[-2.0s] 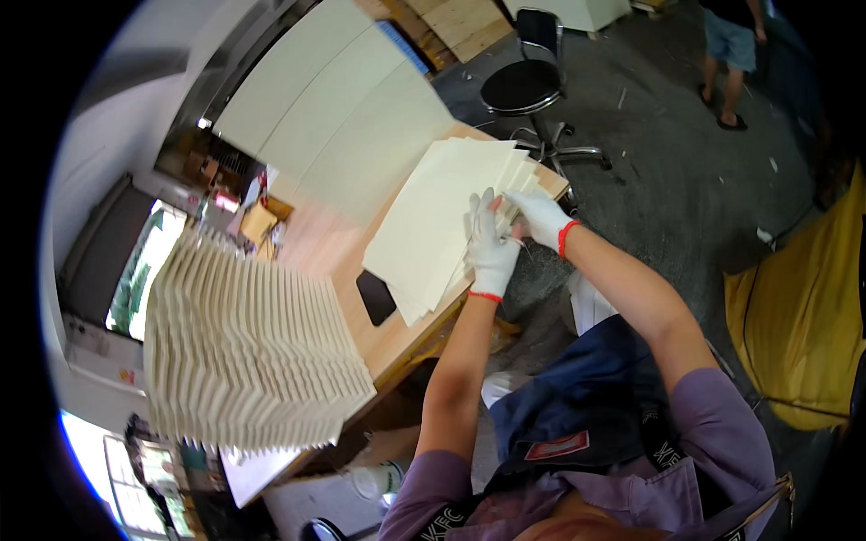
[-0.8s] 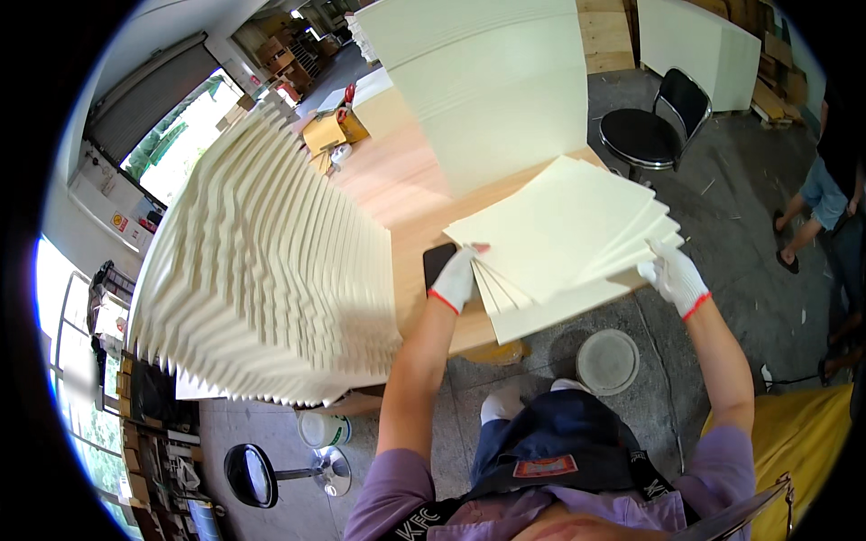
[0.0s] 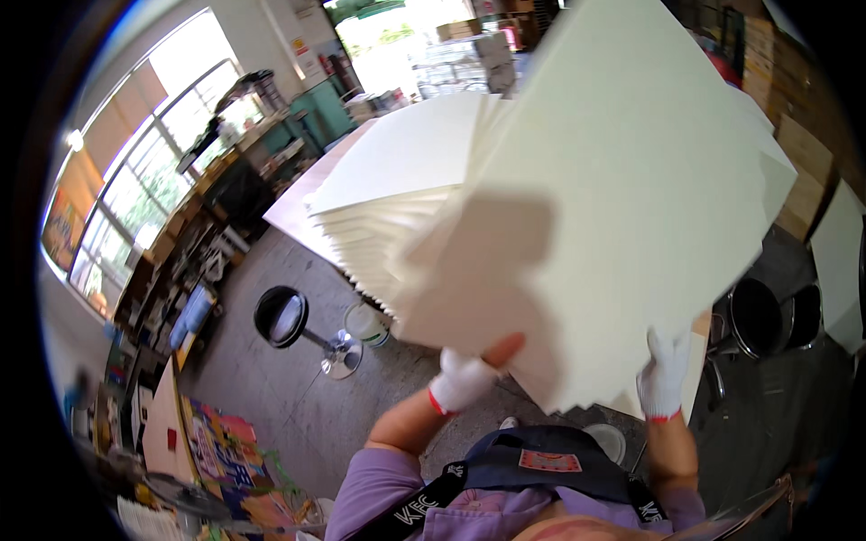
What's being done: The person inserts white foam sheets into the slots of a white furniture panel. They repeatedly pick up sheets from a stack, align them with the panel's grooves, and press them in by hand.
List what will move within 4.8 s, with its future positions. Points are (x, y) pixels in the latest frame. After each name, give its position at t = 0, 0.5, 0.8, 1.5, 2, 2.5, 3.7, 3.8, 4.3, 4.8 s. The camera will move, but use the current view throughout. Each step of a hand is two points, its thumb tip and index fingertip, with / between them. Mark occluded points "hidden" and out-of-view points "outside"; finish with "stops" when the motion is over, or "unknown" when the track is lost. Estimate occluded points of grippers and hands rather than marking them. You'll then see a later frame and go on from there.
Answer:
fanned bunch of white sheets: (602, 216) (406, 141) (404, 143) hidden hidden hidden hidden hidden hidden hidden
staggered stack of white sheets: (386, 203) (386, 203) (386, 203) (453, 206) (498, 225) (506, 229) (367, 197) (359, 193) (326, 197) (334, 186)
left hand: (519, 339)/(511, 310) (353, 168)/(362, 168) (357, 172)/(364, 172) (451, 351)/(452, 349) (426, 333)/(447, 323) (433, 334)/(447, 322) (339, 270)/(354, 257) (337, 267)/(350, 255) (329, 287)/(341, 280) (415, 358)/(422, 362)
right hand: (648, 330)/(663, 295) (449, 118)/(460, 130) (456, 119)/(467, 135) (545, 216)/(542, 210) (545, 247)/(544, 250) (542, 250)/(540, 255) (475, 229)/(475, 235) (468, 226)/(469, 232) (437, 233)/(434, 236) (466, 310)/(460, 314)

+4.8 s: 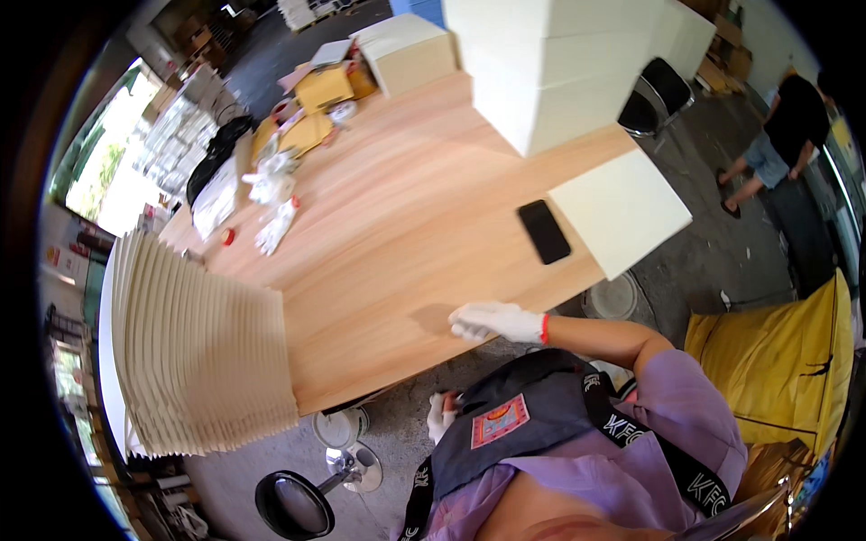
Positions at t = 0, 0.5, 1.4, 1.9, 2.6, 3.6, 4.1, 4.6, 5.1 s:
thin flat bundle of white sheets: (620, 210) (620, 207) (614, 205) (636, 6) outside (615, 108) stops
tall squared stack of white sheets: (555, 68) (555, 68) (555, 68) (555, 68) (555, 68) (524, 137) (566, 178) (577, 168) (576, 160)
left hand: (446, 399)/(453, 395) (560, 290)/(559, 270) (574, 272)/(559, 250) (527, 76)/(519, 61) (407, 5)/(379, 6) (466, 169)/(449, 176) (501, 220)/(482, 224) (486, 231)/(469, 233) (516, 244)/(498, 245)
right hand: (465, 311)/(454, 321) (646, 217)/(646, 212) (662, 197)/(660, 196) (704, 33)/(694, 29) outside/(620, 1) (627, 115)/(619, 122) (666, 152)/(656, 158) (665, 165)/(653, 171) (653, 178)/(642, 184)

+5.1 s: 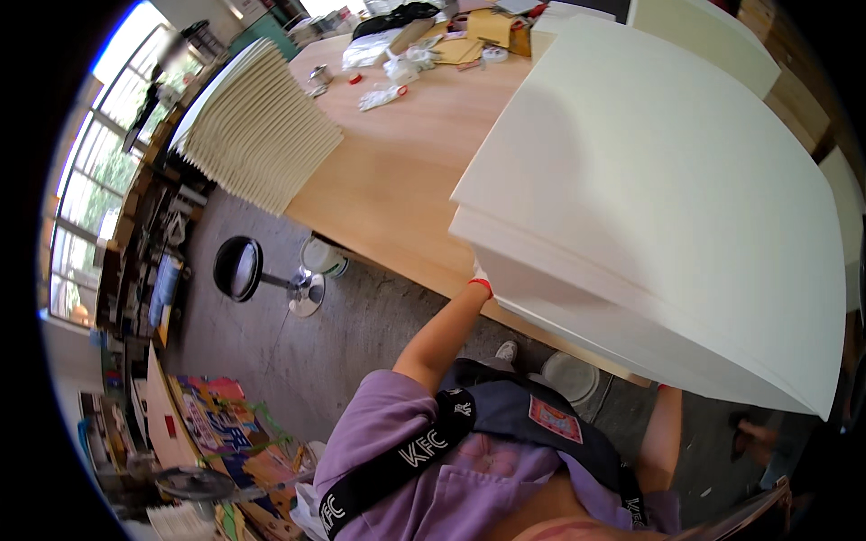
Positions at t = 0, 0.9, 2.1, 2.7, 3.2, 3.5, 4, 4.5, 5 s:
tall squared stack of white sheets: (636, 243) (620, 216) (660, 233) stops
left hand: (514, 249)/(507, 240) (422, 206)/(418, 192) (721, 40)/(684, 1) (705, 77)/(682, 54) (481, 102)/(516, 32) (467, 178)/(514, 78) (800, 136)/(787, 99) (780, 115)/(746, 83) (792, 240)/(792, 222)
right hand: (685, 329)/(674, 325) (718, 332)/(706, 322) (812, 399)/(843, 362) (728, 344)/(760, 271) (799, 399)/(821, 377) (805, 369)/(811, 362) (810, 349)/(809, 349) (807, 360)/(810, 357) (827, 324)/(821, 346)

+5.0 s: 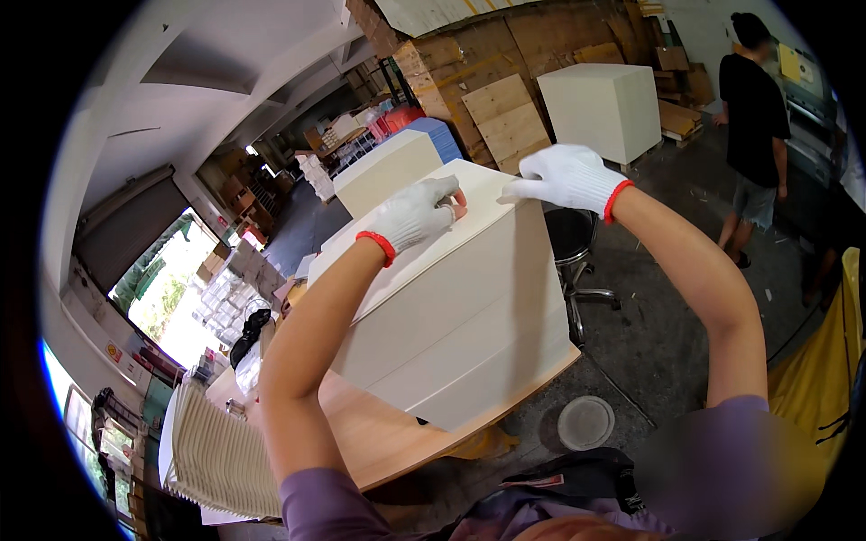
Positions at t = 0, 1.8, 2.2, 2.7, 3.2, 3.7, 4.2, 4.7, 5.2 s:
left hand: (458, 212)/(456, 206) (486, 219)/(479, 196) (488, 219)/(481, 193) (472, 203)/(477, 177) (490, 215)/(482, 197) (482, 213)/(481, 197) (470, 207)/(485, 183) (490, 198)/(488, 188) (479, 194)/(484, 179)
right hand: (504, 193)/(546, 189) (512, 152)/(522, 178) (513, 152)/(522, 178) (509, 154)/(521, 182) (511, 154)/(522, 181) (510, 156)/(522, 180) (510, 156)/(523, 181) (513, 160)/(523, 180) (512, 174)/(541, 188)

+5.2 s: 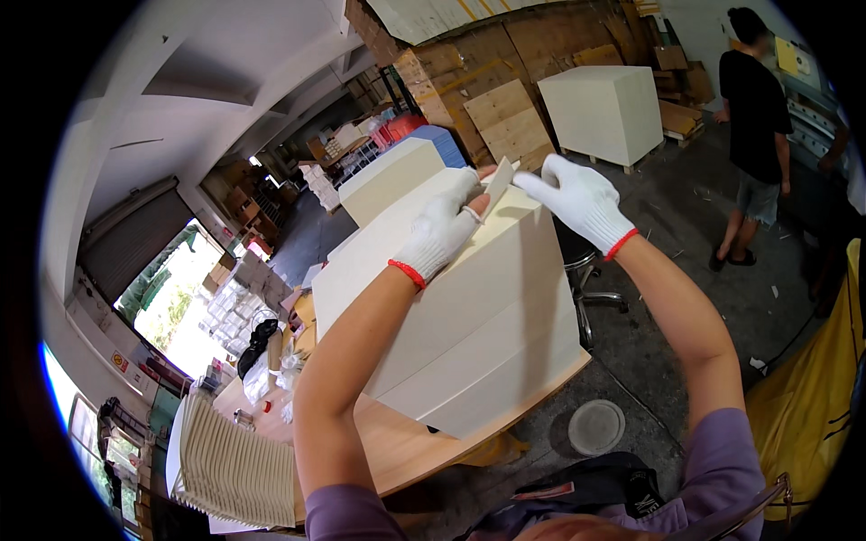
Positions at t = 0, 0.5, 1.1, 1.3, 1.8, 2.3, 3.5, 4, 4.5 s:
left hand: (488, 199)/(492, 184) (488, 205)/(496, 197) (493, 203)/(498, 188) (501, 214)/(502, 201) (493, 207)/(502, 194) (507, 217)/(506, 194) (505, 219)/(502, 202) (503, 217)/(491, 169) (494, 211)/(491, 172)
right hand: (521, 178)/(550, 192) (516, 160)/(531, 185) (520, 161)/(533, 188) (524, 163)/(535, 184) (522, 162)/(534, 186) stops

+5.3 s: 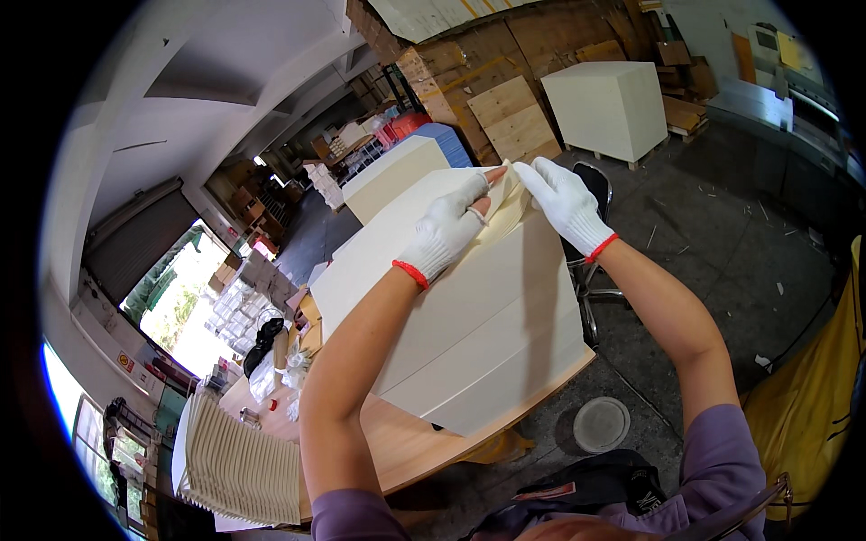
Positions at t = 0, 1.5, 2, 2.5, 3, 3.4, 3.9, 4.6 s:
left hand: (493, 205)/(499, 191) (492, 209)/(499, 177) (508, 215)/(503, 190) (497, 204)/(506, 197) (508, 217)/(503, 201) (502, 211)/(505, 196) (508, 216)/(508, 199) (508, 219)/(508, 201)

